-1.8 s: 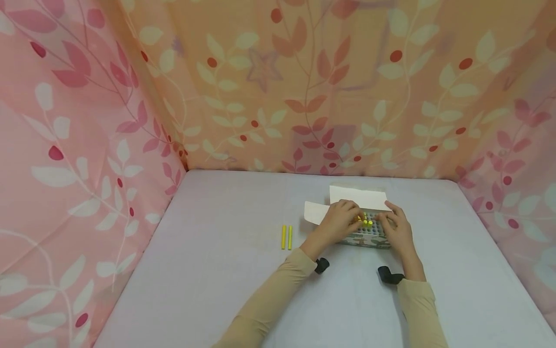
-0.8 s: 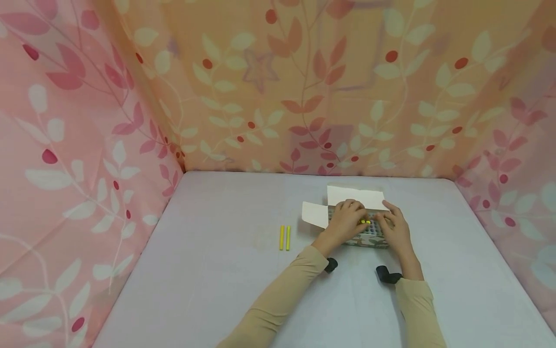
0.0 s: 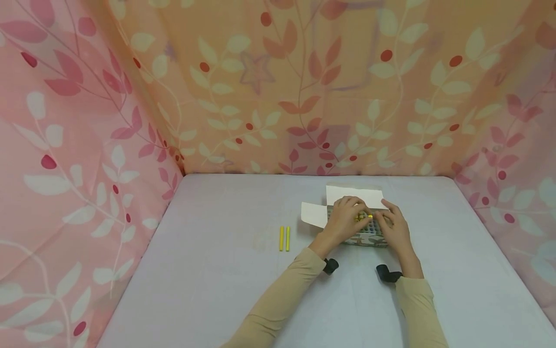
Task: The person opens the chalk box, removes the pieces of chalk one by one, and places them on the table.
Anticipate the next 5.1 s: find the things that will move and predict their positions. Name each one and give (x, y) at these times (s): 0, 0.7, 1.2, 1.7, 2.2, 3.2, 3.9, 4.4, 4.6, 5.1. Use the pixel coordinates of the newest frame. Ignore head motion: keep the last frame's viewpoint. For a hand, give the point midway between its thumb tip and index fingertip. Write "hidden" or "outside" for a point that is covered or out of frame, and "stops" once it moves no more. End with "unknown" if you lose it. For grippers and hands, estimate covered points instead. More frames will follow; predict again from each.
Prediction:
bright yellow chalk stick: (370, 218) (370, 216) (359, 215) (337, 214) (319, 218) (290, 228) (276, 237) stops
left hand: (371, 218) (370, 211) (359, 208) (338, 207) (319, 209) (289, 221) (277, 226) stops

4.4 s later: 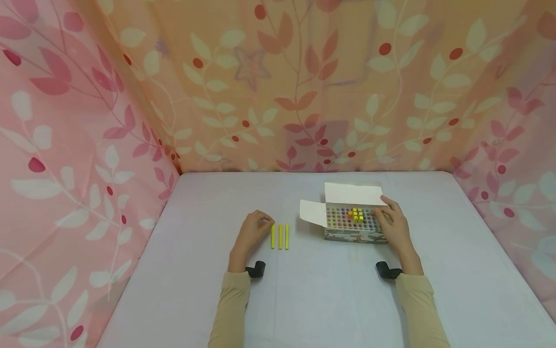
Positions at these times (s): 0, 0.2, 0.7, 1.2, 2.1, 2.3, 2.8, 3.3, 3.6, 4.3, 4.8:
left hand: (272, 223) (272, 224) (273, 224) (273, 225) (273, 223) (274, 222) (277, 215) (281, 209) (293, 207) (337, 211) (355, 208)

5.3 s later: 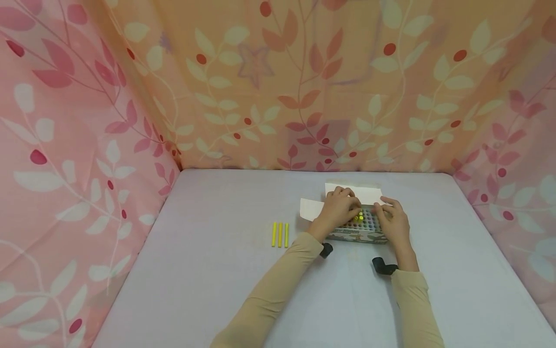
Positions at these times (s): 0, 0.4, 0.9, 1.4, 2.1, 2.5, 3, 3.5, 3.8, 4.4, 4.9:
olive green chalk stick: hidden hidden (361, 205) (361, 204) (351, 205) (343, 206) (330, 209) (319, 214) (308, 214) (285, 219) (272, 229)
left hand: (361, 209) (362, 210) (364, 202) (362, 197) (352, 195) (343, 196) (330, 200) (319, 205) (308, 207) (285, 212) (273, 216)

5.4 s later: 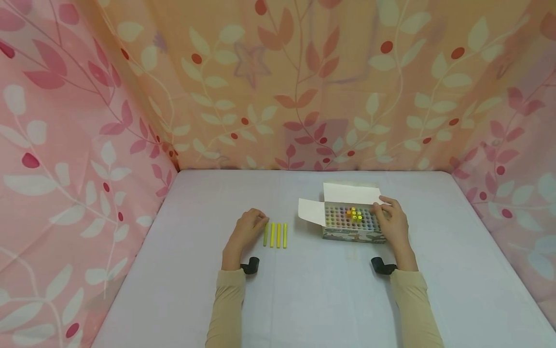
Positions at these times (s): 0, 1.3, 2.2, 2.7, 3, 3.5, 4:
left hand: (266, 220) (265, 222) (266, 223) (265, 222) (272, 213) (302, 207) (328, 212)

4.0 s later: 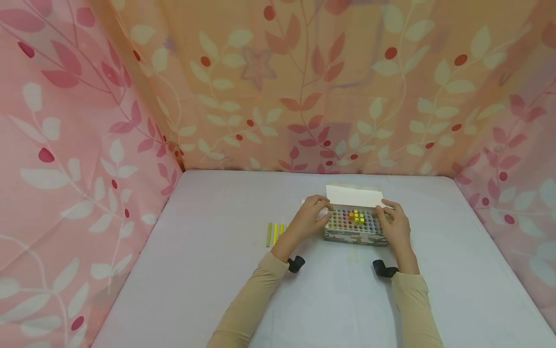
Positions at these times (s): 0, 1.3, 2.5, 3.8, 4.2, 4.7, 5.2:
pale yellow chalk stick: hidden hidden (362, 208) (338, 208) (320, 209) (296, 208) (277, 209)
left hand: (331, 213) (361, 215) (362, 206) (335, 204) (317, 202) (291, 201) (272, 202)

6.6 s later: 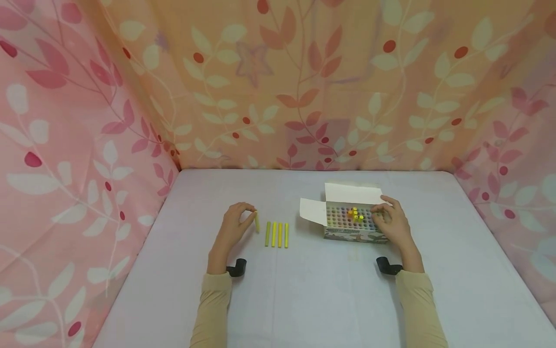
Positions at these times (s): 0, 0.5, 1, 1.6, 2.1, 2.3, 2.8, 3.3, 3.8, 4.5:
pale yellow chalk stick: (257, 221) (257, 233) stops
left hand: (254, 214) (255, 220) (259, 219) (261, 221) (262, 220) (267, 216) (307, 204) (346, 212) (361, 216) (362, 218)

